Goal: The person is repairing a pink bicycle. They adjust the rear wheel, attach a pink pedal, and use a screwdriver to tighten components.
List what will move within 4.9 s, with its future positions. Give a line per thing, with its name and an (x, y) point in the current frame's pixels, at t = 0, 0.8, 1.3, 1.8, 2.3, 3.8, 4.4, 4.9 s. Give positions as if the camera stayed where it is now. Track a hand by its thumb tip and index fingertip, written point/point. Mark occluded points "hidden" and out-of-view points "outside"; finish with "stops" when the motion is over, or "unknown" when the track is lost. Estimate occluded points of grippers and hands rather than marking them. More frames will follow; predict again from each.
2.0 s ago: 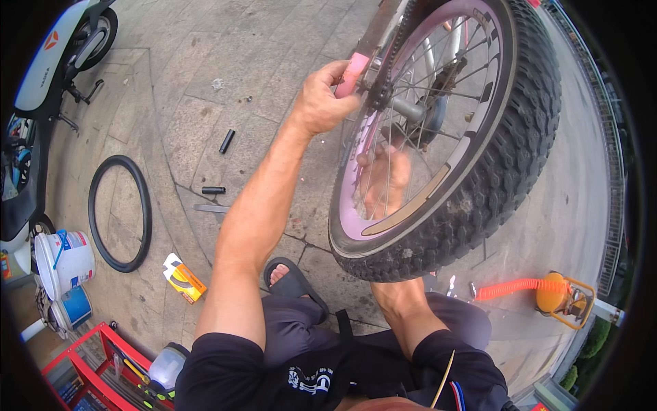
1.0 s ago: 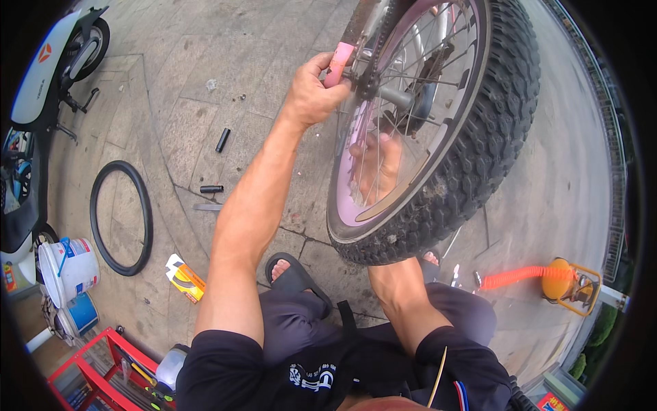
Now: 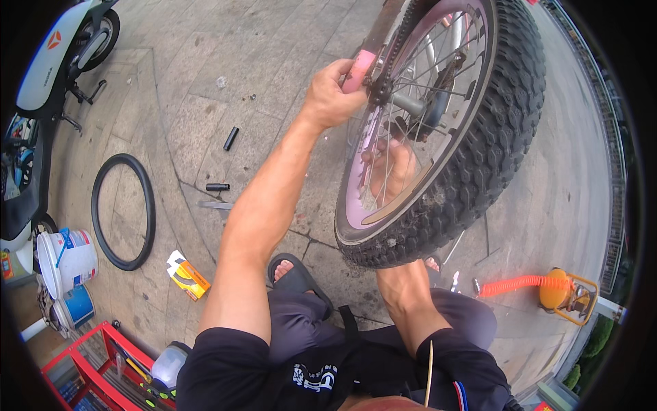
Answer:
bicycle rear wheel with pink rim: (436, 125) (358, 100) (337, 90) (348, 88) (334, 81) (288, 59) (271, 62) (314, 63)
left hand: (365, 90)/(363, 70) (350, 86)/(348, 64) (320, 112)/(317, 88) (318, 144)/(322, 128) (362, 144)/(366, 137) (364, 143)/(368, 123) (365, 139)/(368, 125) (361, 141)/(366, 125)
right hand: (393, 138)/(387, 131) (380, 122)/(376, 107) (373, 125)/(369, 109) (388, 115)/(386, 110) (379, 117)/(371, 116) (402, 42)/(390, 49) (397, 38)/(389, 50) (437, 93)/(435, 75)

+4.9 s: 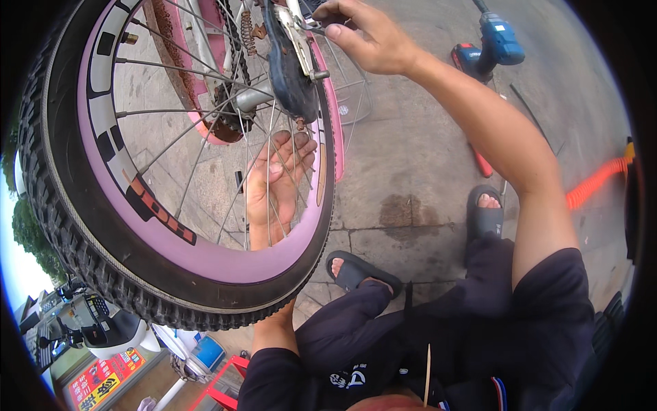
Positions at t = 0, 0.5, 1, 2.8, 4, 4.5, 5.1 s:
bicycle rear wheel with pink rim: (185, 149) (193, 134) (189, 144) (189, 150) (184, 155) (186, 156) (188, 159)
left hand: (275, 167)/(289, 130) (265, 172)/(282, 135) (272, 167)/(287, 132) (280, 164)/(293, 129) (290, 161)/(298, 127) stops
right hand: (325, 36)/(314, 15) (318, 70)/(309, 48) (317, 75)/(322, 43) (327, 77)/(297, 24) (328, 84)/(328, 70) (323, 80)/(324, 62) (322, 78)/(328, 70)

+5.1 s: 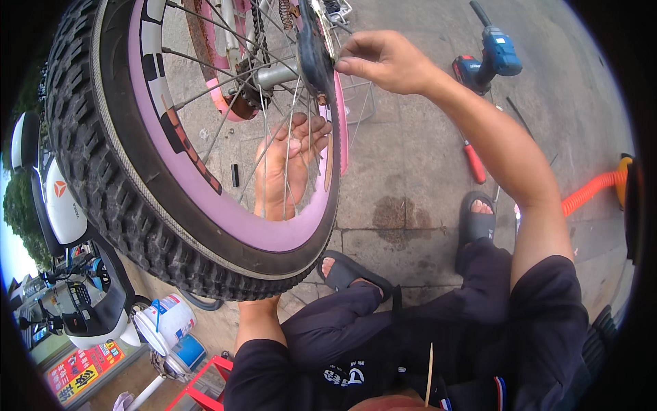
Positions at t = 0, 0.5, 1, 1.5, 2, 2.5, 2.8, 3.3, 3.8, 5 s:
bicycle rear wheel with pink rim: (195, 134) (198, 131) (197, 131) (197, 130) (226, 140) (349, 45) (360, 41) (363, 39) (378, 29) (360, 32)
left hand: (297, 143)/(305, 115) (298, 142)/(308, 114) (301, 142)/(311, 115) (303, 137)/(313, 111) (294, 125)/(314, 119) (330, 109)/(325, 132) (327, 114)/(327, 127) (304, 113)/(280, 90) (296, 89)/(301, 68) (263, 75)/(274, 68)
right hand: (337, 70)/(342, 64) (337, 76)/(343, 59) (352, 68)/(350, 61) (346, 60)/(347, 48) (348, 59)/(348, 48) (372, 49)/(358, 36) (374, 44)/(362, 28) (376, 39)/(365, 18) (391, 26)/(377, 10) (384, 31)/(370, 13)

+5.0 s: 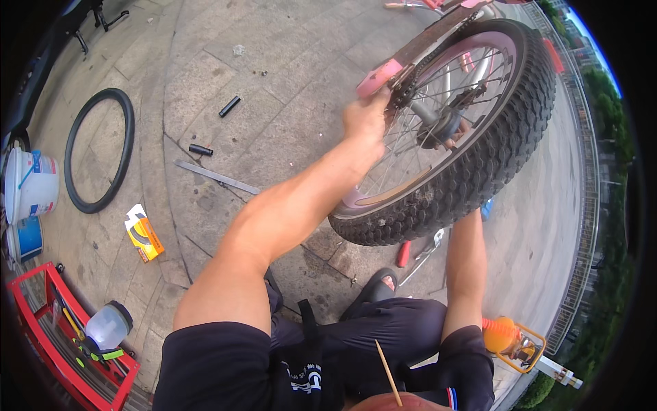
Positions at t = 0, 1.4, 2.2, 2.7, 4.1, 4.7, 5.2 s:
bicycle rear wheel with pink rim: (447, 132) (445, 129) (452, 134) (450, 137) (435, 135) (450, 124) (429, 90)
left hand: (385, 86)/(389, 90) (385, 86)/(390, 90) (386, 87)/(390, 93) (385, 87)/(391, 94) (389, 114)/(390, 123) (414, 181)/(417, 104) (426, 170)/(409, 75)
right hand: (449, 141)/(450, 124) (446, 141)/(452, 121) (560, 98)/(550, 63) (562, 96)/(521, 72) (538, 57)/(516, 39) (533, 38)/(489, 28) (416, 127)/(439, 99)

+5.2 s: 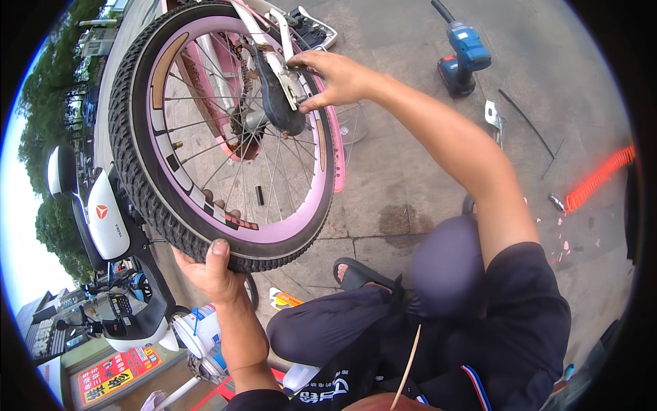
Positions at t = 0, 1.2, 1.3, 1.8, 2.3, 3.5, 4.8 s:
bicycle rear wheel with pink rim: (224, 136) (223, 130) (222, 131) (218, 133) (215, 137) (210, 142) (199, 145)
left hand: (219, 239)/(185, 198) (224, 260)/(186, 217) (225, 259)/(186, 218) (232, 255)/(189, 216) (232, 254)/(191, 216) (236, 252)/(194, 215) (229, 260)/(211, 213)
right hand: (303, 107)/(288, 62) (299, 111)/(293, 95) (300, 111)/(293, 94) (304, 106)/(299, 91) (300, 105)/(300, 93) (300, 99)/(305, 98) (330, 115)/(336, 105)

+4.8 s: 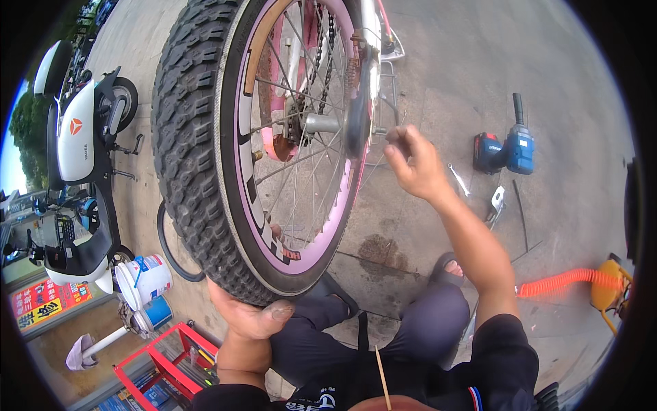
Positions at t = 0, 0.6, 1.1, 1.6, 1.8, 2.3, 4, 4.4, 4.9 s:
bicycle rear wheel with pink rim: (259, 139) (305, 69) stops
left hand: (293, 315)/(238, 218) (91, 387)/(83, 246) outside outside outside/(348, 6) outside/(302, 4) outside outside outside
right hand: (384, 151)/(392, 141) (503, 282)/(505, 278) (556, 105)/(556, 109) outside unknown

